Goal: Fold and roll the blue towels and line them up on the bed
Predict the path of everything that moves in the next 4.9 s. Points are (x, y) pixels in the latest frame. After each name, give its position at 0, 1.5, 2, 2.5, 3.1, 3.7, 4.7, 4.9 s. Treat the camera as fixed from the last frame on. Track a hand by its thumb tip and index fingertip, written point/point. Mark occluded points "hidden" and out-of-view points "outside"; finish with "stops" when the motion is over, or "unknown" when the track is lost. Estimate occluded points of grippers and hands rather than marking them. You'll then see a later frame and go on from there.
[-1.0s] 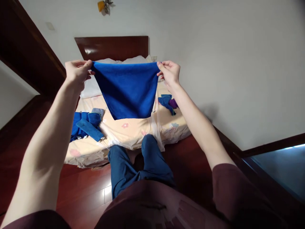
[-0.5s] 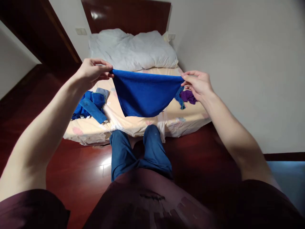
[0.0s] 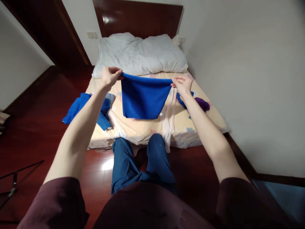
royal blue towel: (144, 95) (145, 116) stops
left hand: (125, 69)/(122, 71) (129, 127)/(126, 129) (130, 116)/(129, 120) (130, 117)/(129, 120) (140, 114)/(137, 109) (144, 120)/(144, 114) (144, 107)/(141, 104) (140, 105)/(136, 103)
right hand: (170, 76)/(174, 79) (158, 131)/(160, 128) (156, 105)/(156, 106) (158, 101)/(158, 102) (153, 113)/(154, 108) (150, 118)/(153, 113) (145, 107)/(147, 103) (154, 106)/(157, 103)

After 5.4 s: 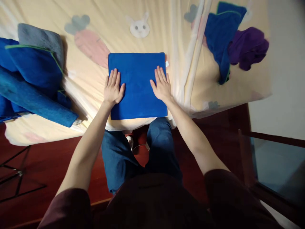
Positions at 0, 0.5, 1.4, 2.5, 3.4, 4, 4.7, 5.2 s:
left hand: (127, 83)/(122, 71) (125, 106)/(118, 92) (119, 118)/(120, 112) (112, 111)/(114, 110) (111, 110)/(109, 109) (109, 109)/(107, 108) (110, 109)/(109, 109) (120, 117)/(120, 107)
right hand: (150, 79)/(154, 67) (161, 97)/(164, 85) (164, 113)/(159, 110) (166, 108)/(164, 102) (167, 104)/(167, 103) (168, 104)/(168, 103) (167, 103)/(167, 104) (157, 112)/(152, 107)

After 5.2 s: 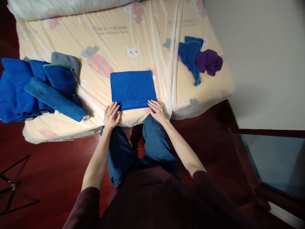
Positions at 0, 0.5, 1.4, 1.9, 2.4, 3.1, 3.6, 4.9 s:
left hand: (121, 113)/(121, 106) (122, 111)/(120, 102) (115, 106)/(114, 102) (112, 105)/(113, 107) (112, 105)/(112, 111) (112, 105)/(112, 110) (113, 105)/(113, 109) (115, 109)/(116, 102)
right hand: (150, 108)/(146, 105) (151, 107)/(146, 99) (157, 104)/(154, 98) (159, 99)/(157, 102) (158, 98)/(158, 104) (158, 98)/(157, 104) (157, 98)/(157, 103) (158, 105)/(153, 97)

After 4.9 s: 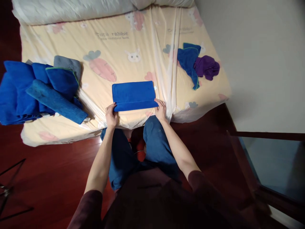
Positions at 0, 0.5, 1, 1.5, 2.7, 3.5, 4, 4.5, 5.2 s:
royal blue towel: (134, 96) (135, 98) (134, 101) (134, 101) (134, 100) (135, 102) stops
left hand: (116, 111)/(117, 105) (114, 108)/(113, 106) (112, 108)/(111, 108) (112, 109)/(111, 109) (119, 111)/(118, 104) (114, 109)/(113, 105) (112, 107)/(111, 103) (113, 106)/(112, 104) (129, 110)/(122, 99)
right hand: (158, 108)/(153, 100) (158, 103)/(157, 102) (157, 100)/(158, 102) (157, 100)/(158, 103) (156, 107)/(150, 99) (156, 100)/(156, 100) (155, 98)/(155, 98) (154, 98)/(156, 99) (144, 106)/(143, 97)

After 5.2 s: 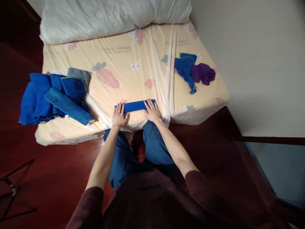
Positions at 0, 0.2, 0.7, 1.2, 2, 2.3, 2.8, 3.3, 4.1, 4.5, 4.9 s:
royal blue towel: (135, 106) (134, 106) (135, 104) (136, 105) (133, 97) (120, 94) (94, 94) (94, 97) (94, 97) (87, 89) (87, 89)
left hand: (130, 112)/(123, 103) (125, 113)/(117, 104) (126, 114)/(125, 103) (127, 111)/(127, 106) (123, 111)/(123, 108) (115, 109)/(115, 107) (97, 109)/(96, 106) (97, 110)/(96, 107) (97, 109)/(95, 106) (116, 147)/(116, 141) (124, 153)/(128, 152)
right hand: (144, 109)/(143, 101) (148, 109)/(149, 100) (151, 107)/(151, 108) (149, 97)/(148, 101) (136, 87)/(137, 82) (113, 84)/(116, 78) (76, 90)/(70, 78) (77, 91)/(71, 82) (77, 94)/(70, 82) (125, 108)/(135, 91) (155, 137)/(160, 130)

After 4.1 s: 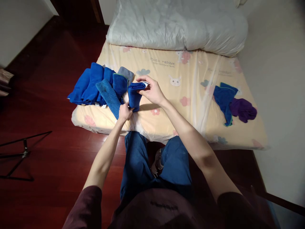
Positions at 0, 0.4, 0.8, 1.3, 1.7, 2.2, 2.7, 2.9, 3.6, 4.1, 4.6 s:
royal blue towel: (135, 96) (133, 87) (133, 87) (133, 87) (133, 87) (131, 85) (127, 84) (127, 87) stops
purple towel: (243, 110) (243, 110) (243, 110) (243, 110) (243, 110) (243, 110) (243, 110) (243, 110) (243, 110) (251, 105) (246, 102)
left hand: (133, 108)/(132, 104) (141, 152)/(143, 145) (146, 160)/(149, 161) (148, 159)/(149, 160) (148, 124)/(150, 119) (139, 106)/(141, 105) (140, 112)/(140, 107) (165, 126)/(165, 123) (175, 127)/(173, 127) (175, 127)/(173, 127) (168, 148)/(169, 145)
right hand: (135, 91)/(134, 79) (168, 117)/(181, 105) (182, 157)/(185, 150) (182, 154)/(185, 147) (173, 154)/(179, 143) (173, 152)/(179, 142) (173, 152)/(179, 141) (173, 151)/(180, 141) (247, 118)/(243, 114) (288, 95)/(267, 95) unknown

